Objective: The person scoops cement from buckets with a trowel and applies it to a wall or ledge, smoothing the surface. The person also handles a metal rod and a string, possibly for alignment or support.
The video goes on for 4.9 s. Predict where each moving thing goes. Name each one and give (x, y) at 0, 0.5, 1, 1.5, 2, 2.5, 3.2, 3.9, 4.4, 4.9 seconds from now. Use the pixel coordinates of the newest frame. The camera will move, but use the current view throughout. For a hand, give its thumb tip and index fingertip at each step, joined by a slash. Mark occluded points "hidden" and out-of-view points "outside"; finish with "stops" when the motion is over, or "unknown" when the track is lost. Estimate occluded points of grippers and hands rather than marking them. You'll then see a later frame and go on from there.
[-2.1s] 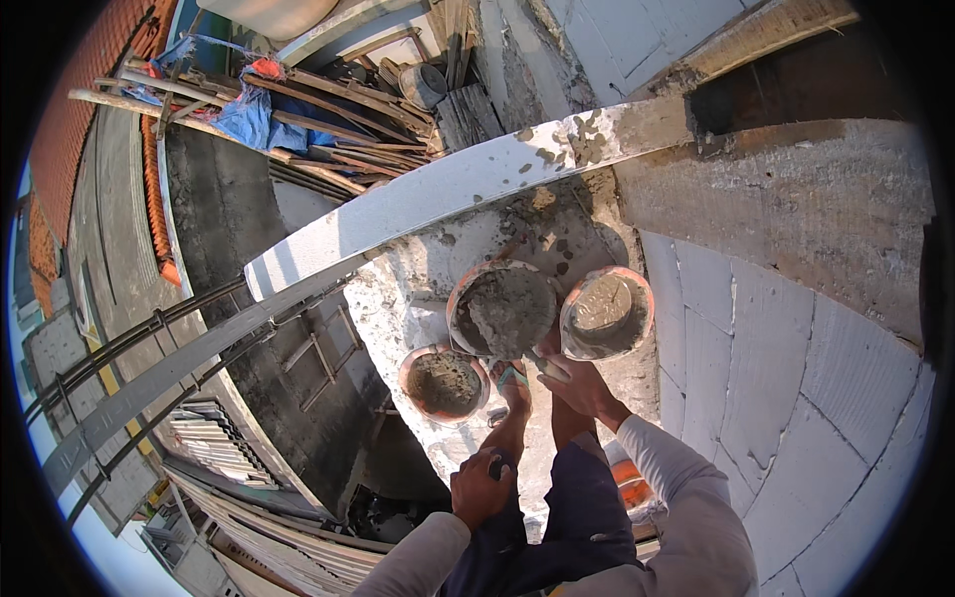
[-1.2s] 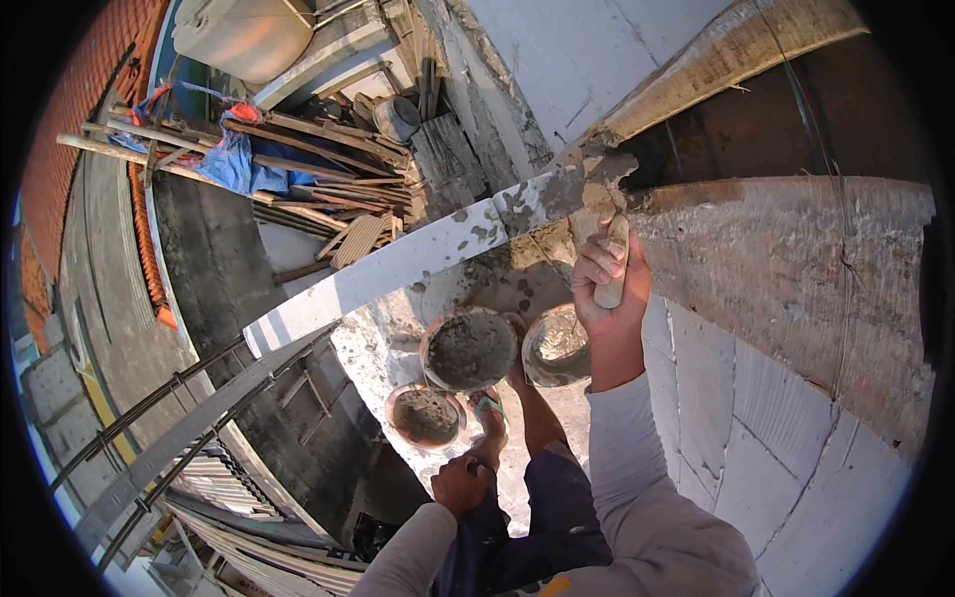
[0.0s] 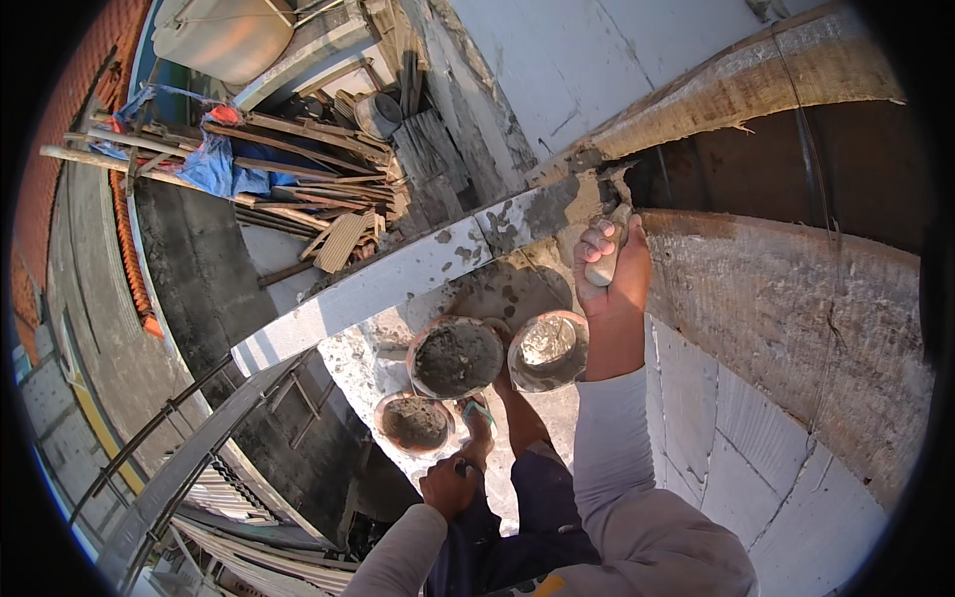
wooden-handled cement trowel: (607, 221) (589, 243) (565, 250) (557, 196) (578, 254) (598, 215) (581, 242) (565, 253) (588, 233) (483, 287)
left hand: (472, 471)/(461, 459) (475, 469)/(463, 459) (477, 470)/(463, 457) (477, 469)/(464, 457) (474, 469)/(463, 461) (475, 464)/(463, 456) (476, 462)/(463, 453) (477, 467)/(466, 456) (480, 479)/(467, 466) (479, 493)/(465, 479)
right hand: (634, 212)/(611, 220) (617, 241)/(593, 242) (576, 283)/(568, 288) (564, 185)/(555, 189) (596, 267)/(581, 264) (626, 208)/(615, 210) (584, 282)/(568, 286) (564, 295)/(560, 299) (584, 289)/(612, 261) (517, 338)/(523, 301)

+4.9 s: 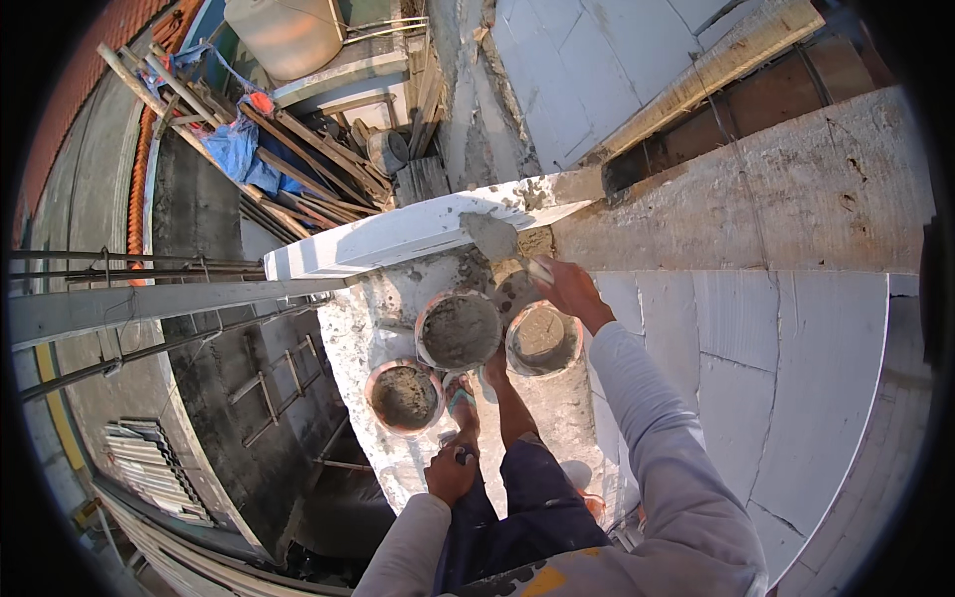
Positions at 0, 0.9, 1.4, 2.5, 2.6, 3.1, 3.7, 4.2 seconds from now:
wooden-handled cement trowel: (507, 249) (639, 241) (490, 349) (481, 349) stops
orange bucket with lumpy mortar: (403, 396) (403, 396) (403, 396) (403, 396) (403, 396) (450, 428) (556, 427) (551, 420)
left hand: (473, 458)/(457, 449) (472, 463)/(459, 455) (470, 476)/(459, 465) (393, 434)/(396, 434) (393, 434)/(397, 433) (438, 449)/(443, 453) (566, 448)/(563, 447) (546, 446)/(543, 447)
right hand: (535, 282)/(541, 257) (626, 287)/(640, 276) (494, 374)/(501, 352) (560, 507)/(564, 487) (562, 507)/(566, 488) (561, 522)/(564, 508) (569, 535)/(571, 525) (580, 534)/(583, 523)

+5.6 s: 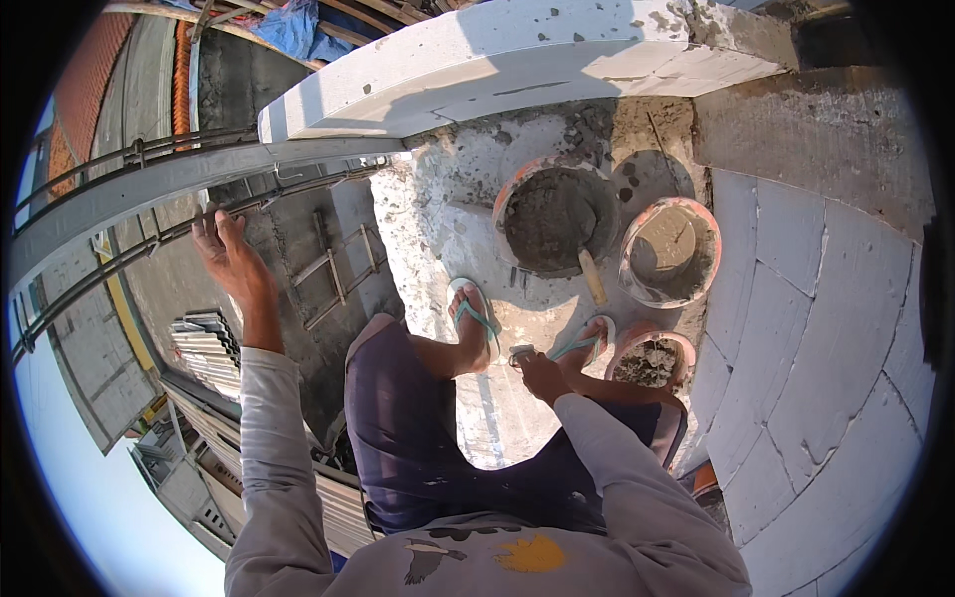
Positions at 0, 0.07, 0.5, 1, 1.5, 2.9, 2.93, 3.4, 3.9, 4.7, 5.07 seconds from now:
small black and red tape measure: (521, 355) (525, 353) (496, 349) hidden hidden (447, 180) (447, 180) (447, 180) hidden hidden hidden
thin white string line: hidden hidden hidden hidden hidden (295, 157) (295, 157) (295, 157) (289, 162) (319, 116) (318, 106)
left hand: (223, 220)/(210, 215) (234, 230)/(215, 230) (516, 277)/(500, 266) (494, 190)/(483, 176) (511, 285)/(523, 276) (389, 210)/(384, 201) (374, 210)/(371, 203) (232, 211)/(232, 198) (182, 211)/(186, 205) (158, 135)/(159, 125) (156, 144)/(162, 129)
right hand: (518, 369)/(520, 362) (512, 363)/(515, 358) (504, 355)/(501, 347) (533, 291)/(536, 284) (535, 321)/(536, 302) (413, 171)/(422, 167) (399, 169)/(407, 165) (261, 184)/(260, 173) (267, 218)/(269, 205) (259, 87)/(261, 92) (273, 81)/(275, 87)

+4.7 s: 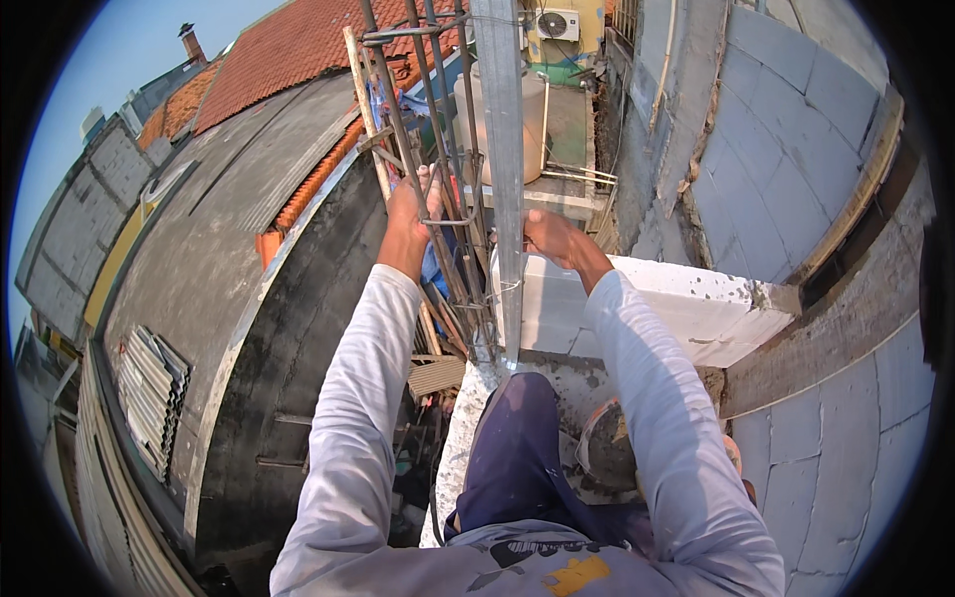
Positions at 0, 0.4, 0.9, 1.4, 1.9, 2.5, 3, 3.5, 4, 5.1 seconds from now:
thin white string line: (510, 281) (513, 273) (504, 296) (507, 285) (522, 240) (585, 221) (599, 223) (574, 216) (558, 113) (472, 155)
left hand: (416, 170)/(422, 165) (414, 174)/(425, 170) (488, 298)/(505, 296) (479, 284)/(491, 279) (482, 248)/(489, 237) (482, 214)/(487, 206) (495, 217)/(484, 207) (411, 196)/(412, 184) (571, 197)/(549, 157) (448, 170)/(446, 143)
right hand: (515, 223)/(503, 228) (515, 229)/(506, 235) (518, 319)/(509, 320) (543, 323)/(537, 296) (598, 242)/(563, 235) (705, 265)/(666, 267) (777, 241)/(748, 242) (696, 110)/(674, 108) (632, 55)/(610, 51) (489, 142)/(480, 141)

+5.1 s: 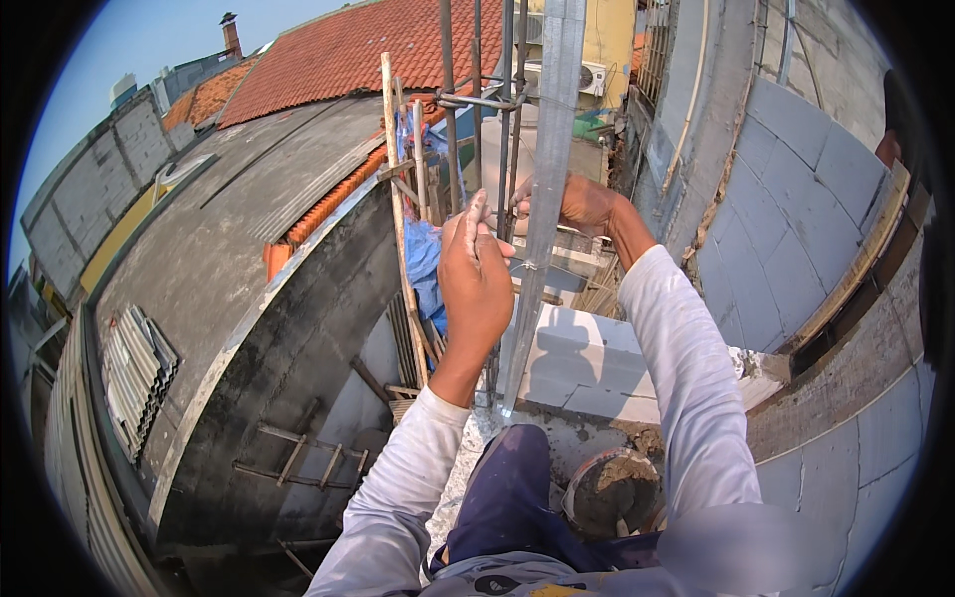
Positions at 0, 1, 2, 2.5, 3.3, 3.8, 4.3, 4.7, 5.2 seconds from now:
thin white string line: (504, 212) (497, 214) (672, 317) (651, 320) (645, 318) (666, 312) (589, 307) (781, 318) (788, 321)
left hand: (487, 230)/(486, 202) (487, 220)/(485, 211) (498, 205)/(472, 202) (499, 230)/(463, 225) (776, 379)/(781, 374) (785, 366)/(786, 361) (780, 324)/(781, 311) (791, 303)/(789, 296) (806, 296)/(799, 291)
right hand: (523, 204)/(514, 201) (513, 208)/(507, 208) (644, 329)/(635, 325) (787, 453)/(796, 446) (797, 468)/(796, 465) (792, 464)/(788, 460) (788, 442)/(785, 440) (784, 338)/(793, 324) (785, 339)/(770, 337)

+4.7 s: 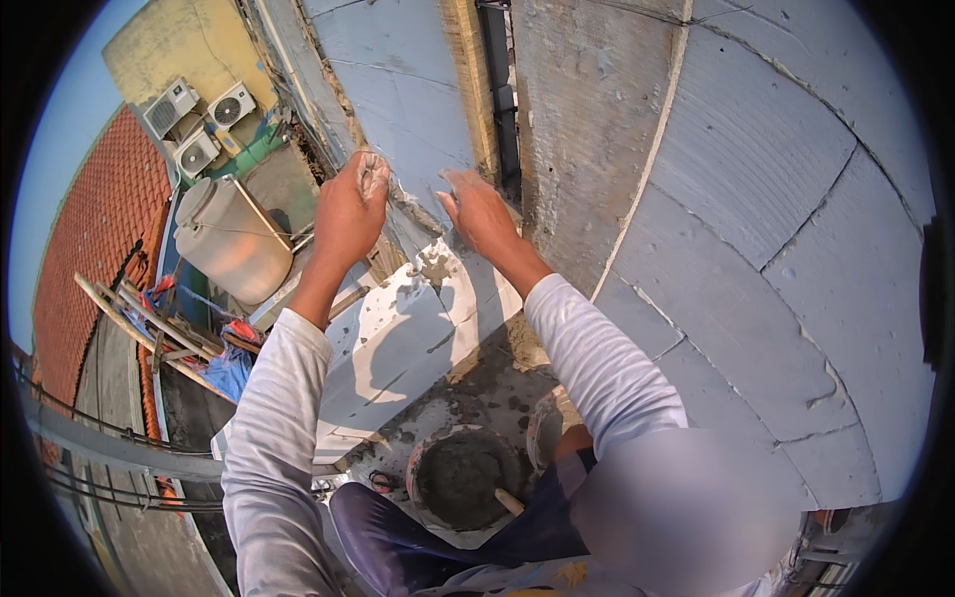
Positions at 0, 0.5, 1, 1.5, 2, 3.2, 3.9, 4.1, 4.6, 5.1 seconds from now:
thin white string line: (391, 201) (373, 213) (263, 402) (270, 417) (260, 423) (273, 352) (261, 393) (261, 386) (288, 350) (263, 391)
left hand: (385, 173)/(379, 167) (366, 157)/(360, 160) (449, 212)/(445, 200) (402, 157)/(411, 156) (386, 150)/(393, 150) (376, 128)/(377, 129) (380, 129)/(384, 128) (384, 133)/(388, 131) (438, 118)/(442, 118) (441, 121)/(446, 122)
right hand: (445, 197)/(446, 170) (387, 239)/(375, 253) (460, 202)/(463, 216) (502, 198)/(493, 216) (520, 199)/(523, 211) (488, 298)/(498, 272) (492, 293)/(502, 274) (491, 294)/(500, 275) (492, 291)/(501, 274) (496, 287)/(507, 269)

